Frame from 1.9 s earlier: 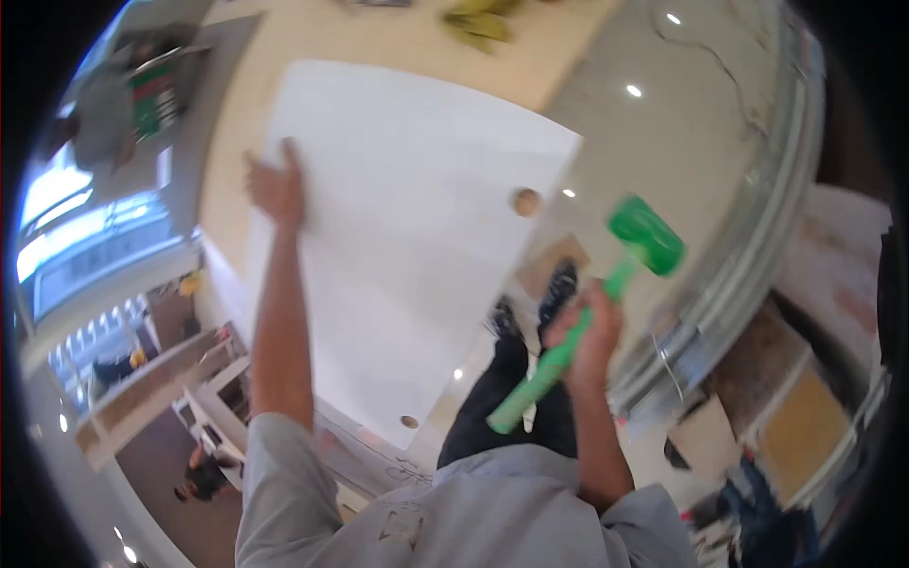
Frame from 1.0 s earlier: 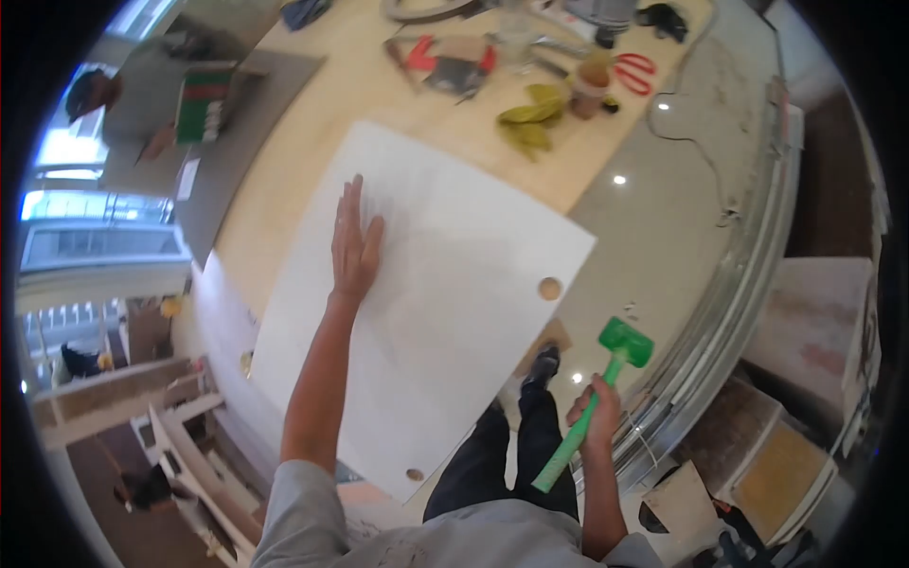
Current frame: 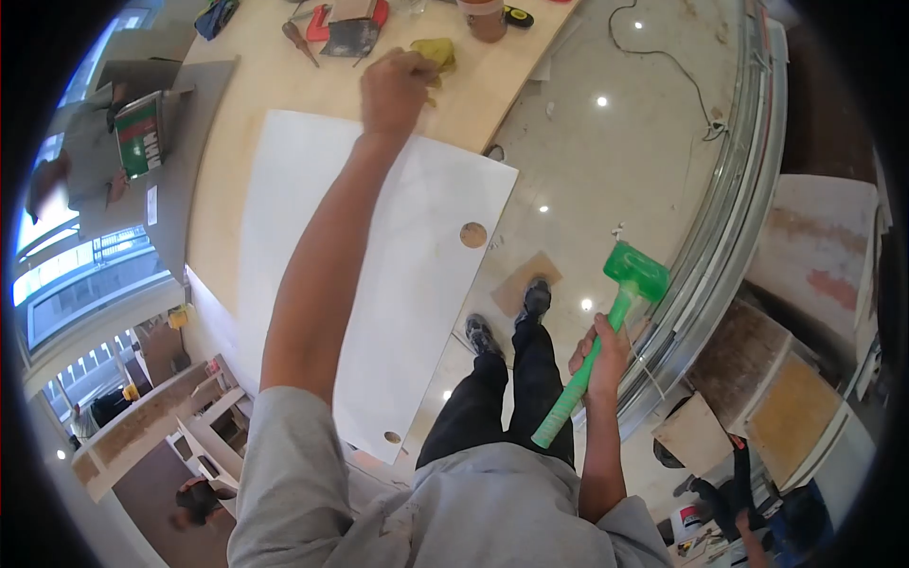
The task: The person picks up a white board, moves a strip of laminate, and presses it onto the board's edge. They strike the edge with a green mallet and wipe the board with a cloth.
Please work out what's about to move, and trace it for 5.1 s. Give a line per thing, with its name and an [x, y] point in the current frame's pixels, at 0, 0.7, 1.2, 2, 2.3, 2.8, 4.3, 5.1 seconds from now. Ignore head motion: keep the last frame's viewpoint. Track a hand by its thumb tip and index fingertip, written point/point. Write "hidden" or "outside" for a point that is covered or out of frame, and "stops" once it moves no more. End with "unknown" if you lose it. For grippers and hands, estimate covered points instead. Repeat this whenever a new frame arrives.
green mallet: [614, 318] [589, 315] [572, 321] [541, 293] [535, 298] [540, 290] [538, 256] [511, 278]
yellow cloth: [432, 60] [356, 200] [361, 200] [429, 145] [424, 143] [418, 141] hidden [410, 142]
left hand: [422, 74]/[429, 65] [356, 217]/[325, 185] [355, 199]/[351, 184] [449, 165]/[457, 133] [447, 165]/[453, 133] [443, 164]/[447, 131] unknown
right hand: [601, 314]/[598, 328] [576, 312]/[575, 325] [561, 317]/[557, 333] [514, 295]/[510, 302] [514, 302]/[514, 304] [513, 295]/[517, 303] [512, 267]/[526, 269] [478, 299]/[496, 298]

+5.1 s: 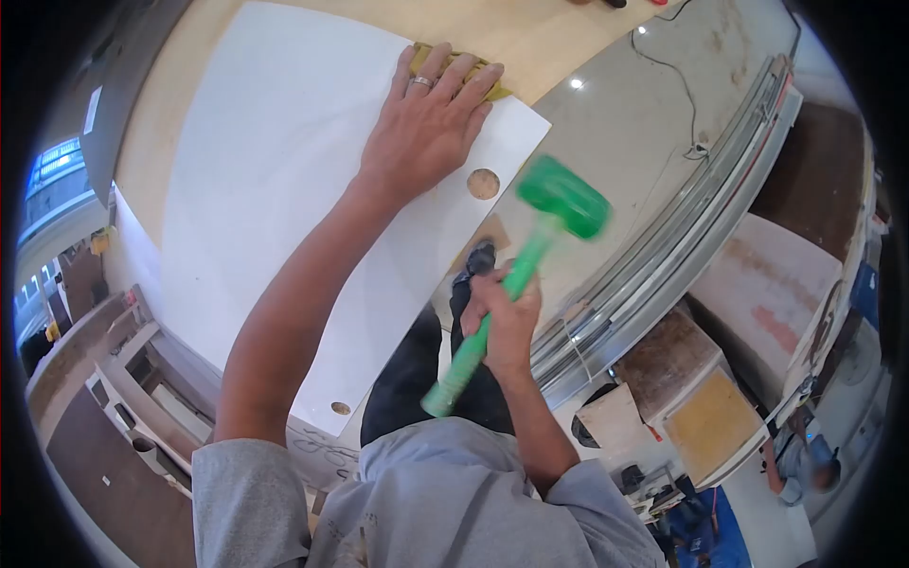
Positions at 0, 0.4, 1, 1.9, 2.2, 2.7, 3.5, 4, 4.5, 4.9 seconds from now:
green mallet: [528, 258] [542, 254] [526, 261] [524, 282] [507, 272] [574, 253] [537, 246] [524, 292] [526, 327] [495, 359]
yellow cloth: [454, 70] [455, 69] [458, 68] [462, 71] [464, 72] [483, 85] [478, 83] [471, 85] [405, 176] [353, 242]
left hand: [481, 104]/[495, 67] [482, 103]/[497, 65] [480, 102]/[497, 67] [477, 100]/[496, 65] [481, 101]/[500, 67] [492, 118]/[517, 85] [490, 119]/[513, 85] [486, 115]/[509, 83] [412, 208]/[438, 173] [361, 269]/[383, 242]
right hand: [486, 275]/[505, 276] [501, 274]/[520, 275] [494, 278]/[510, 278] [488, 299]/[501, 295] [474, 295]/[489, 295] [529, 254]/[541, 257] [501, 265]/[515, 260] [466, 310]/[485, 306] [519, 331]/[503, 327] [473, 347]/[471, 352]

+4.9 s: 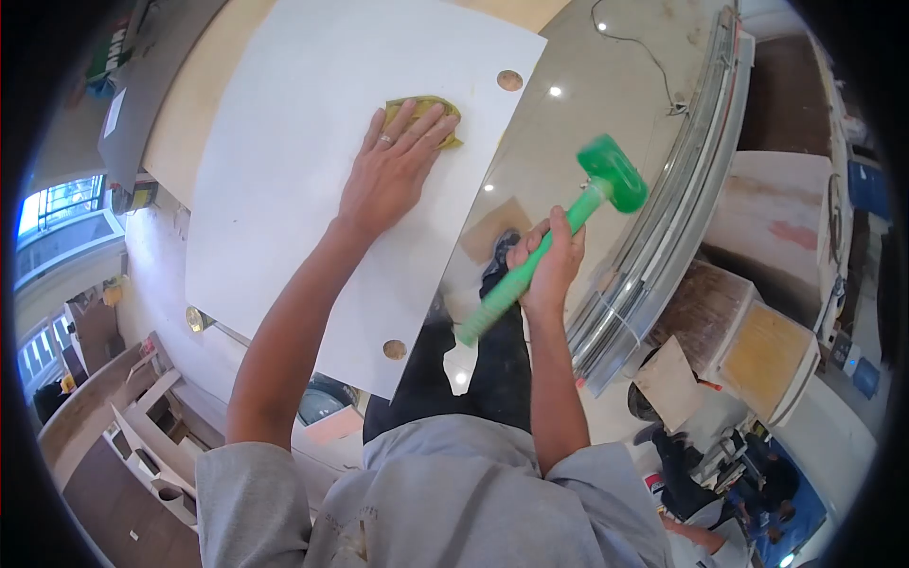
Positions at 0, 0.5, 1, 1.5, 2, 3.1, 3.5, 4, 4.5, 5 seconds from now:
green mallet: [571, 222] [503, 269] [508, 271] [536, 242] [535, 293] [459, 365] [472, 331] [443, 320] [461, 331] [473, 404]
yellow cloth: [423, 121] [421, 123] [418, 126] [415, 125] [395, 176] [376, 213] [376, 210] [377, 207] [376, 208] [248, 266]
left hand: [429, 151]/[452, 115] [428, 153]/[451, 119] [427, 155]/[448, 121] [423, 154]/[445, 121] [403, 203]/[425, 171] [383, 240]/[405, 210] [382, 241]/[403, 210] [382, 239]/[406, 207] [377, 236]/[404, 209] [258, 278]/[265, 259]
right hand: [547, 212]/[545, 223] [483, 275]/[492, 278] [473, 295]/[489, 292] [489, 248]/[500, 250] [513, 277]/[521, 280] [419, 366]/[433, 367] [432, 330]/[447, 332] [410, 346]/[427, 342] [427, 354]/[440, 350] [451, 401]/[462, 404]

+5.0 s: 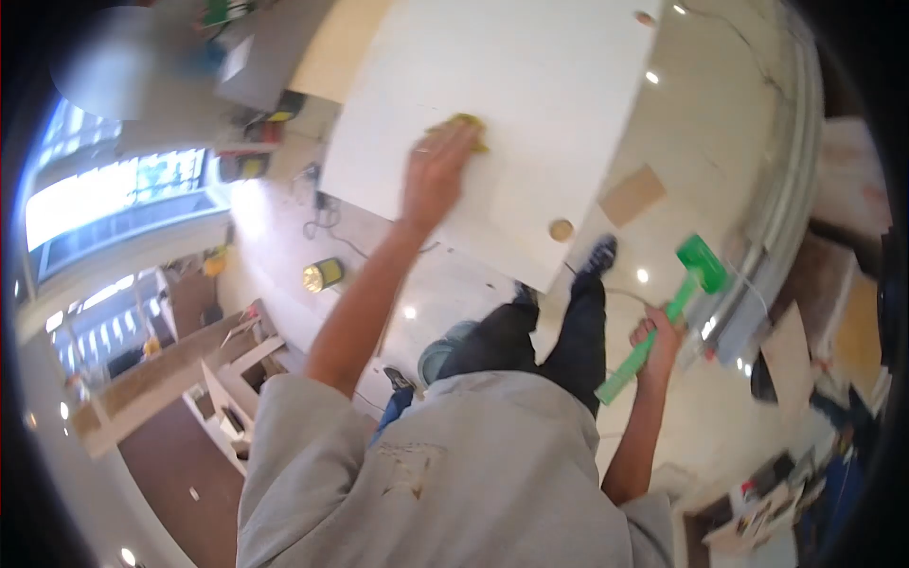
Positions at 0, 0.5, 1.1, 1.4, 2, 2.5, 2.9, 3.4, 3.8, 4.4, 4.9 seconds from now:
green mallet: [673, 308] [590, 296] [632, 328] [621, 331] [586, 343] [582, 369] [551, 373] [551, 389] [549, 389] [555, 369] [577, 339]
yellow cloth: [457, 135] [470, 125] [487, 131] [488, 133] [485, 135] [482, 136] [480, 138] [475, 139] stops
left hand: [465, 151]/[483, 127] [485, 151]/[493, 118] [506, 160]/[511, 125] [504, 160]/[510, 126] unknown
right hand: [652, 306]/[660, 311] [571, 312]/[585, 312] [598, 334]/[610, 333] [584, 345]/[596, 343] [565, 359]/[578, 357] [544, 371]/[559, 370] [528, 384]/[542, 387] [523, 387]/[534, 391] [517, 378]/[527, 385] [532, 379]/[546, 380] [544, 350]/[557, 350]

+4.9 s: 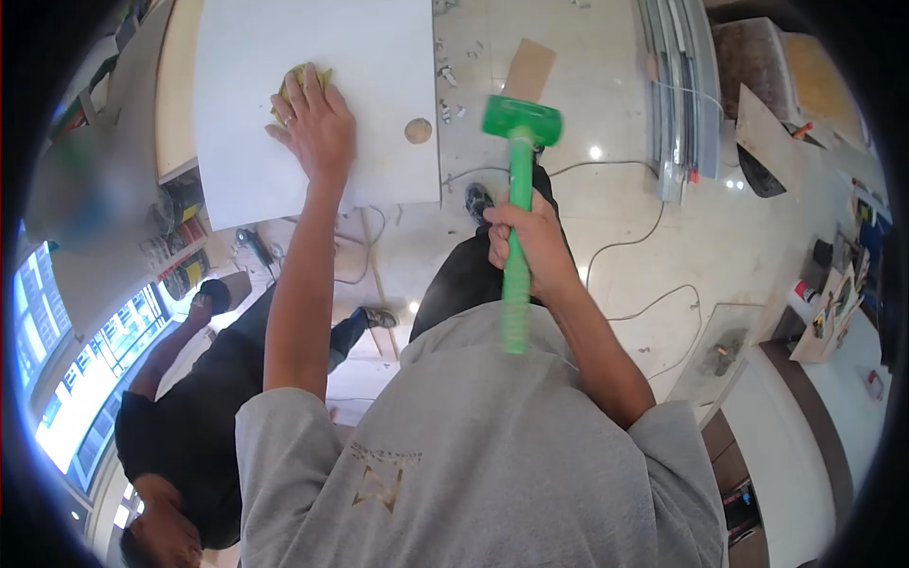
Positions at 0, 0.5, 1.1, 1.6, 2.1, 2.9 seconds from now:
green mallet: [520, 192] [490, 181] outside [281, 17] stops
yellow cloth: [301, 89] [295, 92] [297, 83] [286, 89] [303, 117] [210, 237]
left hand: [331, 87]/[309, 66] [325, 88]/[302, 67] [315, 96]/[303, 84] [292, 107]/[289, 110] [257, 131]/[270, 137] [301, 255]/[306, 230]
right hand: [486, 220]/[503, 213] [473, 221]/[488, 207] [255, 13]/[272, 12] [300, 20]/[315, 15] [309, 90]/[332, 93] [135, 144]/[170, 133]

